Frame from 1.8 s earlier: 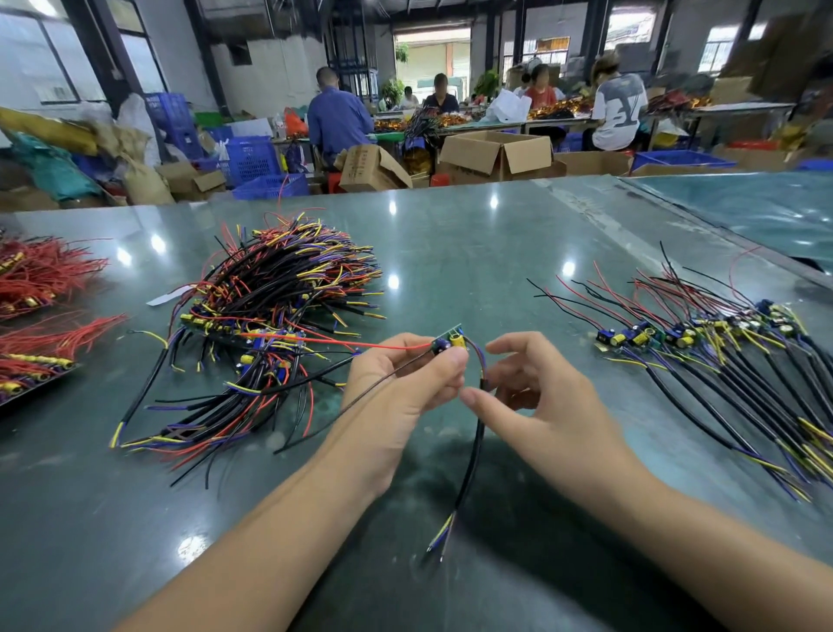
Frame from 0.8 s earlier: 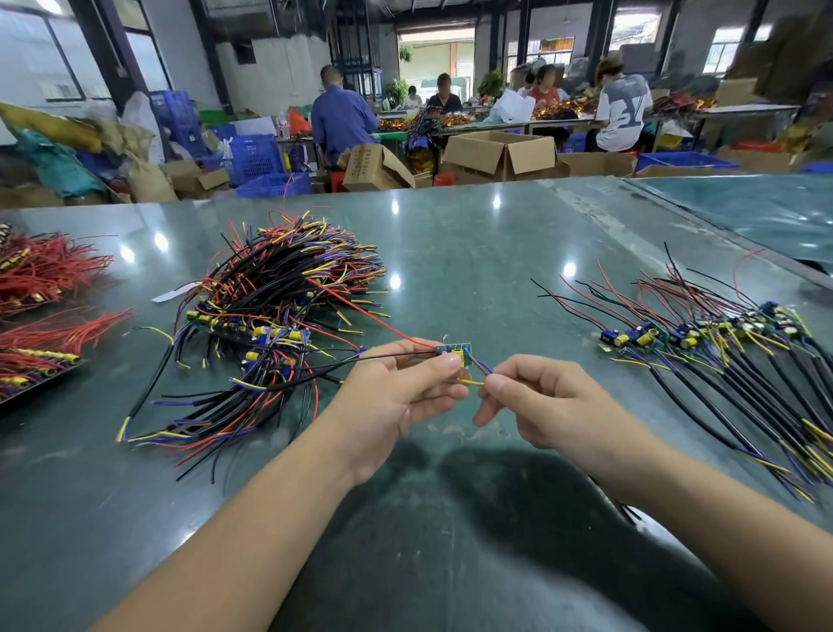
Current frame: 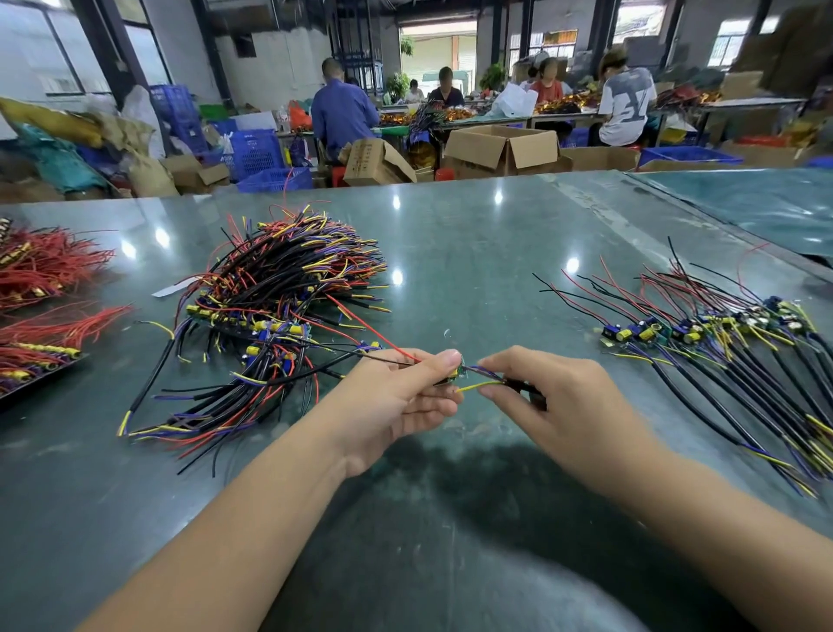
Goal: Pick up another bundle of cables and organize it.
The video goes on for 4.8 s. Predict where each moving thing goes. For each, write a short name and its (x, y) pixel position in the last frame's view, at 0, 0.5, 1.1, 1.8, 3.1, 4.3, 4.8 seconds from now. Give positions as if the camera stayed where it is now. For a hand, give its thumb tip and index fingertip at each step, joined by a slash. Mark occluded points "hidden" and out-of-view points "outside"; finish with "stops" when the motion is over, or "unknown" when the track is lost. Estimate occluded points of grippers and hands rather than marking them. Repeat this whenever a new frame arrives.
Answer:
black cable with small circuit board and colored wires: (454, 371) (457, 368) (457, 366) (458, 370) (439, 363) (454, 372) (445, 367)
left hand: (462, 355)/(453, 376) (458, 341)/(479, 368) (455, 343)/(474, 371) (461, 348)/(480, 373) (441, 354)/(443, 349) (458, 346)/(476, 359) (452, 341)/(471, 350)
right hand: (482, 388)/(479, 376) (494, 358)/(498, 390) (492, 365)/(495, 387) (496, 348)/(497, 374) (476, 395)/(466, 413) (485, 374)/(484, 379) (484, 373)/(478, 378)

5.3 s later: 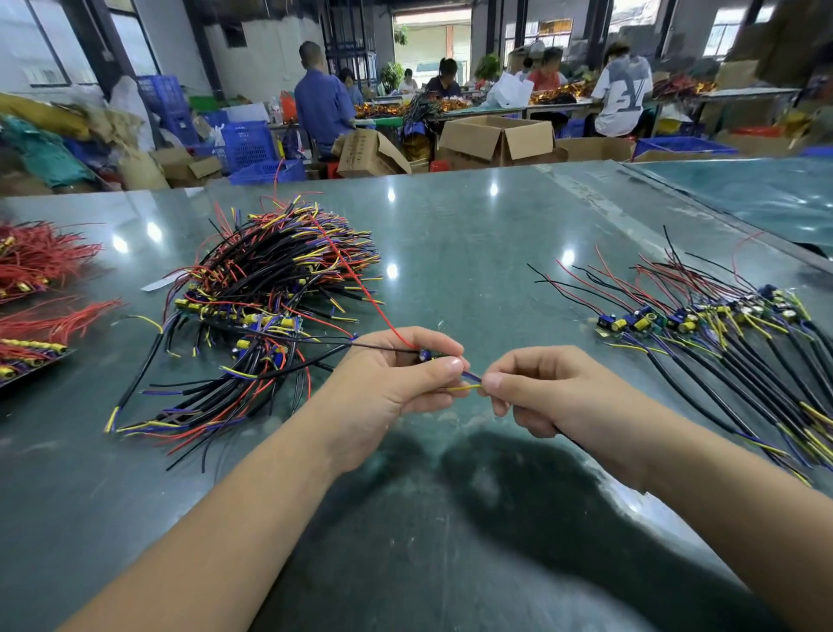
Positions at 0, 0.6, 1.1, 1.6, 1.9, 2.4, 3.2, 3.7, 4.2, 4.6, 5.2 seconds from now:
black cable with small circuit board and colored wires: (436, 361) (434, 371) (446, 377) (443, 373) (434, 369) (381, 336) (375, 349) (362, 334) (351, 331) (356, 324) (455, 342)
left hand: (461, 368)/(465, 355) (465, 381)/(461, 365) (457, 372)/(464, 368) (459, 370)/(466, 362) (469, 384)/(463, 370) (411, 338)/(407, 331) (403, 353)/(405, 346) (386, 336)/(382, 330) (379, 331)/(375, 323) (380, 330)/(377, 318) (425, 342)/(425, 322)
right hand: (479, 379)/(482, 401) (472, 384)/(482, 399) (471, 382)/(485, 396) (474, 369)/(492, 394) (474, 378)/(487, 397) (516, 378)/(511, 385) (553, 399)/(526, 413) (527, 378)/(524, 391) (516, 368)/(533, 406) (526, 376)/(548, 401) (496, 354)/(512, 379)

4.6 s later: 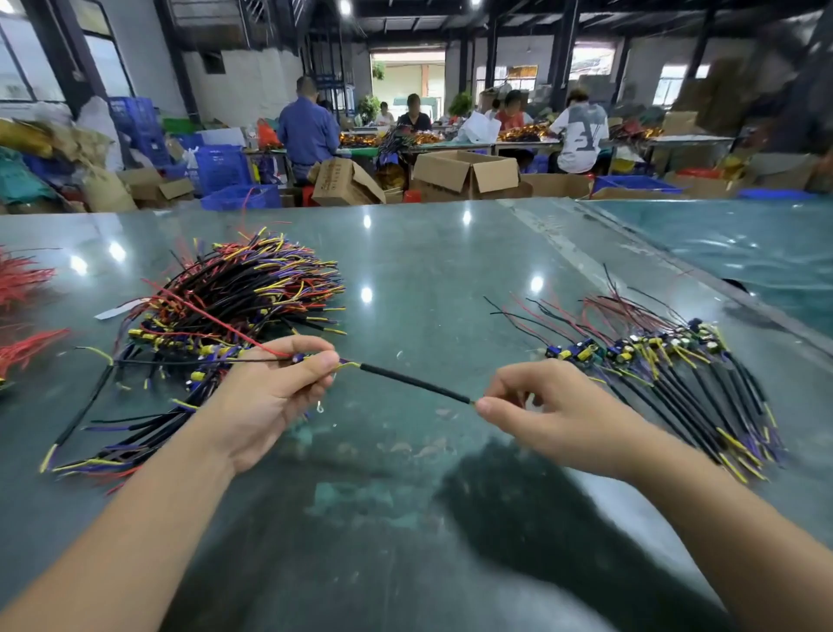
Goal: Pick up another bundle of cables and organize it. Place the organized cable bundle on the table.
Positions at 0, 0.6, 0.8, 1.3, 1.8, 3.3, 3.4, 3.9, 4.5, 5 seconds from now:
black cable with small circuit board and colored wires: (307, 357) (405, 374) (464, 333) (552, 341) (529, 349) (546, 360) (548, 360) (570, 348) (563, 349) (563, 349)
black cable with small circuit board and ring terminal: (325, 373) (325, 373) (325, 373) (325, 373) (325, 373) (325, 373) (325, 373) (325, 373) (325, 373) (388, 369)
left hand: (336, 361)/(334, 349) (378, 373)/(382, 352) (347, 360)/(353, 347) (310, 337)/(321, 326) (298, 329)/(314, 319) (294, 332)/(314, 328) (295, 332)/(316, 329) (293, 331)/(313, 326) (282, 371)/(299, 352) (345, 355)/(358, 356)
right hand: (473, 405)/(493, 429) (446, 384)/(462, 407) (506, 347)/(519, 375) (586, 359)/(597, 367) (580, 369)/(598, 390) (552, 376)/(534, 351) (550, 374)/(535, 349) (572, 374)/(562, 355) (492, 404)/(459, 379) (457, 398)/(439, 393)

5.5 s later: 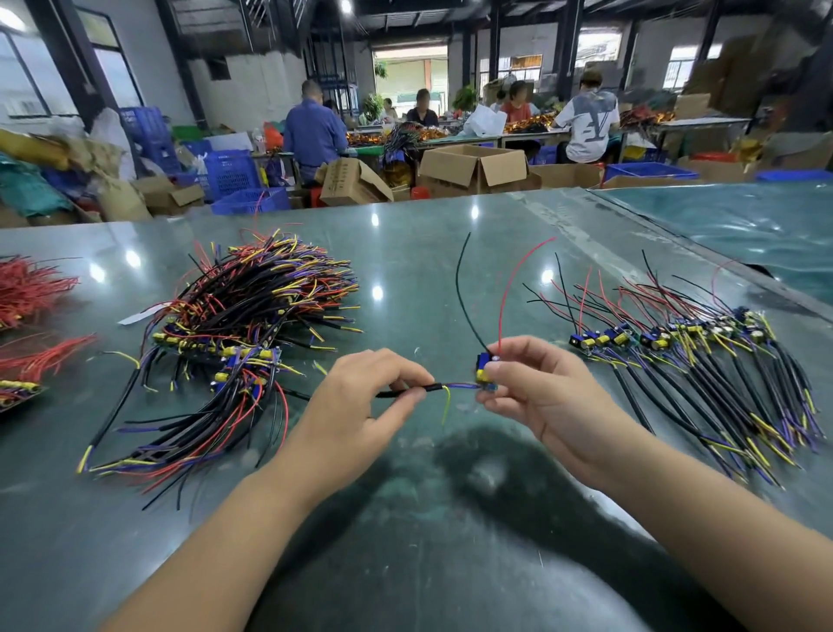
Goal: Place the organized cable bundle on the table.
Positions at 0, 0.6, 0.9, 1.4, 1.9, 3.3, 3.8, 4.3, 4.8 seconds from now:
black cable with small circuit board and ring terminal: (485, 371) (459, 401) (466, 384) (477, 370) (474, 370) (493, 375) (478, 380) (476, 379) (482, 374)
left hand: (421, 390)/(431, 386) (443, 409)/(448, 418) (438, 407)/(448, 405) (441, 398)/(449, 407) (439, 399)/(449, 398) (427, 402)/(441, 392) (424, 386)/(444, 398) (429, 376)/(449, 391) (432, 381)/(444, 401)
right hand: (482, 371)/(487, 356) (452, 385)/(470, 389) (473, 363)/(479, 374) (500, 347)/(492, 343) (555, 311)/(560, 317) (497, 357)/(487, 364) (486, 365)/(474, 371) (487, 361)/(471, 369) (493, 359)/(478, 364)

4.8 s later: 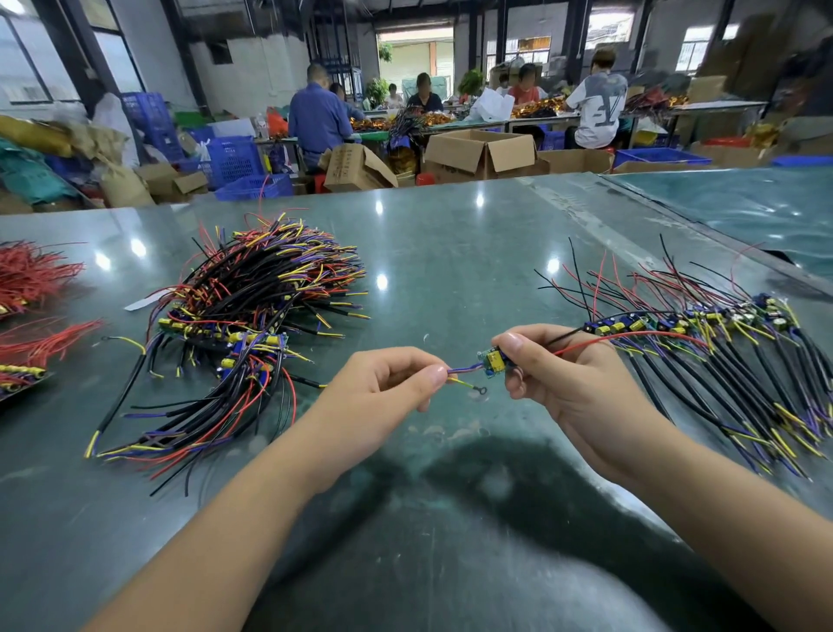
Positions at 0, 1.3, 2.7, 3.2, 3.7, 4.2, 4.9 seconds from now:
black cable with small circuit board and ring terminal: (496, 361) (480, 375) (488, 367) (490, 360) (489, 361) (486, 366) (481, 371)
left hand: (444, 367)/(456, 388) (464, 378)/(469, 400) (440, 380)/(454, 399) (427, 360)/(455, 401) (436, 364)/(452, 398) (433, 370)/(440, 401) (440, 375)/(453, 402)
right hand: (509, 344)/(492, 350) (491, 358)/(475, 367) (508, 331)/(481, 354) (502, 349)/(492, 348) (500, 350)/(489, 349) (500, 358)/(485, 356) (494, 360)/(481, 358)

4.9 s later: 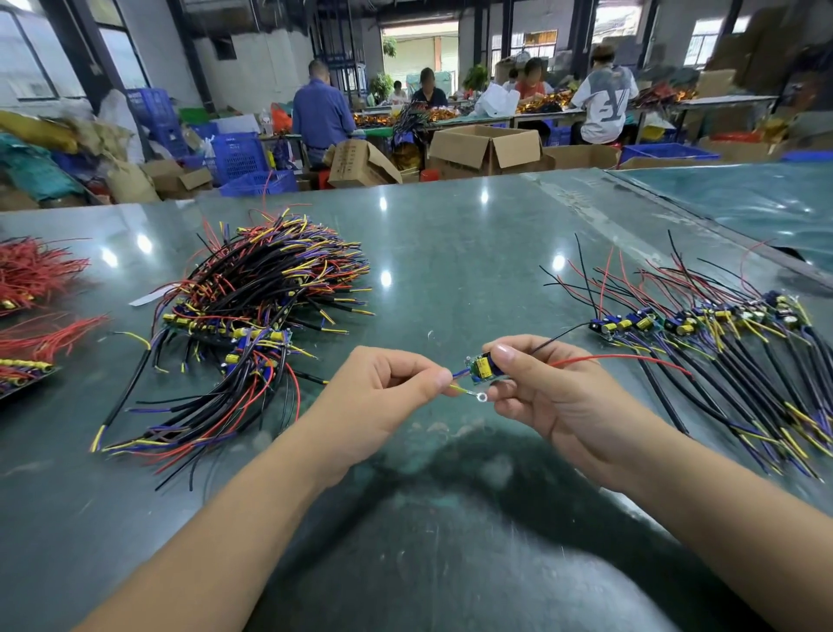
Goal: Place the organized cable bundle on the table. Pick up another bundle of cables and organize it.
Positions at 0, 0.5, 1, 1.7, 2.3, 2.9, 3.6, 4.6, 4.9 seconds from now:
black cable with small circuit board and ring terminal: (485, 367) (478, 376) (467, 375) (410, 297) (441, 313) (587, 330) (598, 326) (598, 326) hidden
bunch of black cables with circuit boards: (251, 357) (251, 357) (251, 357) (251, 357) (251, 357) (251, 357) (251, 357) (251, 307) (276, 278)
left hand: (444, 371)/(457, 399) (462, 383)/(470, 414) (451, 384)/(461, 416) (396, 324)/(432, 325) (463, 366)/(475, 337) (436, 370)/(445, 338) (326, 343)/(352, 316) (259, 308)/(261, 274) (290, 293)/(290, 250)
right hand: (499, 357)/(486, 355) (512, 328)/(476, 346) (591, 282)/(577, 311) (489, 341)/(493, 328) (449, 392)/(453, 401) (610, 362)/(636, 370) (535, 353)/(554, 378) (565, 363)/(578, 344) (552, 354)/(558, 319)

